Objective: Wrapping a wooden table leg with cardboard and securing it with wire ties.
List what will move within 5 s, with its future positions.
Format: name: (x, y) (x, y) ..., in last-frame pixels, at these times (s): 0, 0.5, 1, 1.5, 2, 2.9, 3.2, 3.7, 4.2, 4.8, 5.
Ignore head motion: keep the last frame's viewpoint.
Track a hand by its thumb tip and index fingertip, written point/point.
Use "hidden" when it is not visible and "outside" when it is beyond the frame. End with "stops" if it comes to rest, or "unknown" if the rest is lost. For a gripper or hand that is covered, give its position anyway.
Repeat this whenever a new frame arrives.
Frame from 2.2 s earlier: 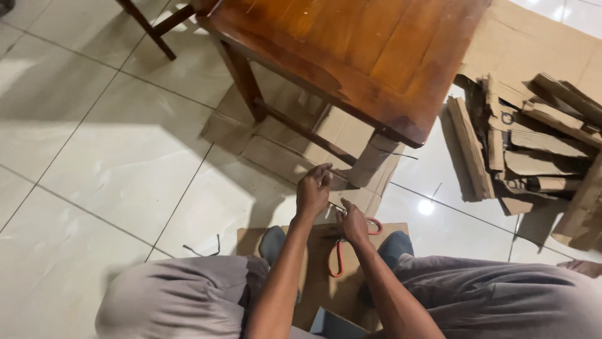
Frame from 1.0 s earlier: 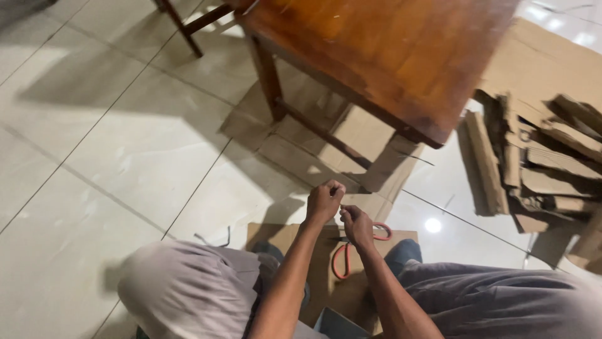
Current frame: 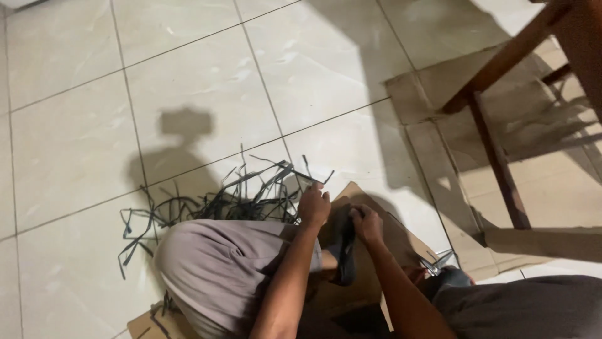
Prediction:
thin black tie: (351, 207) (339, 204) (326, 196) (320, 202) (316, 202) (301, 190) (303, 187) (335, 185) (432, 208) (523, 275) (528, 283)
looped black plastic strap: (285, 168) (285, 168) (246, 157) stops
left hand: (326, 193)/(323, 188) (285, 192)/(286, 189) (262, 163)/(254, 163) (274, 195)/(274, 185) (278, 191)/(282, 187) (289, 177)/(286, 177) (273, 171)/(272, 175) (309, 165)/(311, 166) (433, 198)/(430, 201) (532, 273)/(525, 277) (537, 277)/(533, 278)
right hand: (353, 209)/(352, 207) (341, 205)/(341, 204) (327, 200)/(329, 200) (323, 207)/(325, 204) (322, 209)/(325, 207) (314, 199)/(314, 201) (327, 195)/(332, 203) (364, 196)/(367, 207) (438, 223)/(440, 214) (530, 278)/(526, 270) (535, 290)/(521, 284)

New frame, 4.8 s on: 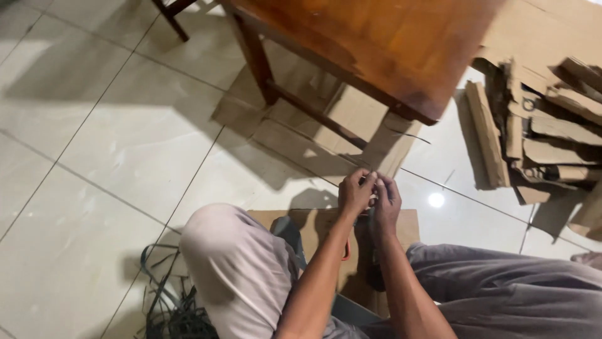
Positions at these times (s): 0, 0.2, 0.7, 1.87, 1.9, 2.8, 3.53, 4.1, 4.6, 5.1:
thin black tie: (374, 181) (385, 182) (386, 182) (384, 171) (384, 171) (383, 153) (386, 159) (382, 155) stops
left hand: (376, 176)/(377, 181) (384, 175)/(385, 176) (384, 165)/(383, 165) (381, 115)/(385, 120) (382, 115)/(385, 120) (358, 144)/(354, 142) (382, 156)/(380, 155) (382, 158)/(377, 155) (386, 156)/(383, 157) (385, 159)/(381, 158)
right hand: (379, 180)/(376, 176) (392, 183)/(384, 186) (396, 181)/(393, 183) (405, 140)/(394, 131) (405, 140)/(395, 132) (407, 148)/(402, 150) (392, 164)/(389, 159) (385, 163)/(383, 158) (383, 163)/(379, 161) (379, 163)/(376, 165)

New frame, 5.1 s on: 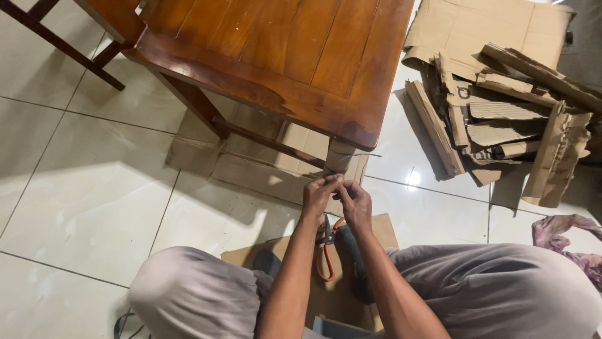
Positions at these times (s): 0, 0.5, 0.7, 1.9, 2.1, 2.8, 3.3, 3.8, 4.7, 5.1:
right hand: (336, 185)/(334, 187) (347, 185)/(342, 187) (344, 187)/(341, 187) (344, 187)/(342, 183) (347, 187)/(346, 184) (348, 191)/(349, 185) (343, 184)/(341, 179) (343, 186)/(341, 181) (345, 183)/(345, 178) (345, 181)/(343, 180)

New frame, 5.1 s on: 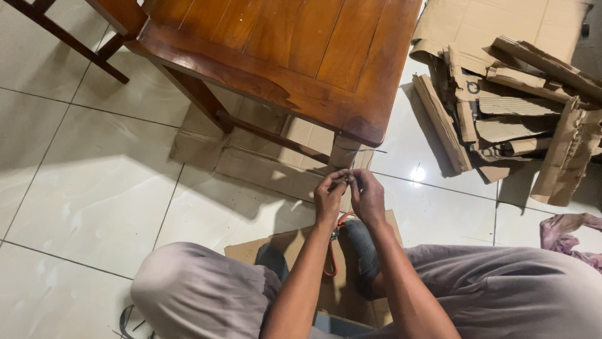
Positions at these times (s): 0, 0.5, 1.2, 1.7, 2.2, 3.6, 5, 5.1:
right hand: (349, 177)/(347, 176) (352, 177)/(349, 176) (355, 174)/(356, 179) (358, 158)/(360, 161) (359, 160)/(357, 165) (357, 160)/(360, 162) (346, 173)/(347, 167) (345, 174)/(347, 168)

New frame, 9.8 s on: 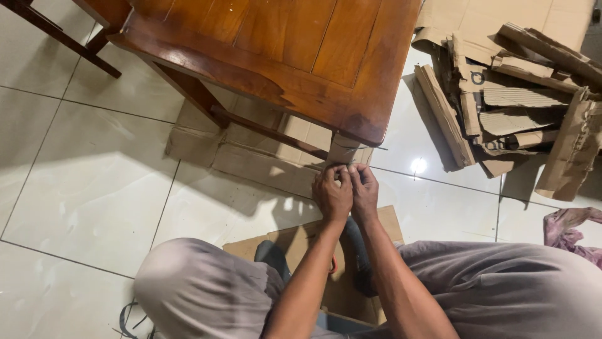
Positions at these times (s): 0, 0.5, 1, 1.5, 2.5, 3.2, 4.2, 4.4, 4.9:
left hand: (344, 171)/(343, 169) (344, 170)/(343, 172) (347, 167)/(347, 169) (333, 167)/(331, 168) (349, 165)/(350, 169) (345, 164)/(348, 169) (347, 171)/(345, 171) (348, 168)/(348, 171) (344, 168)/(343, 172)
right hand: (352, 167)/(350, 169) (354, 168)/(360, 162) (356, 166)/(365, 162) (361, 162)/(362, 160) (357, 161)/(356, 163) (355, 160)/(354, 164) (355, 173)/(351, 177) (354, 175)/(350, 179) (357, 186)/(353, 190)

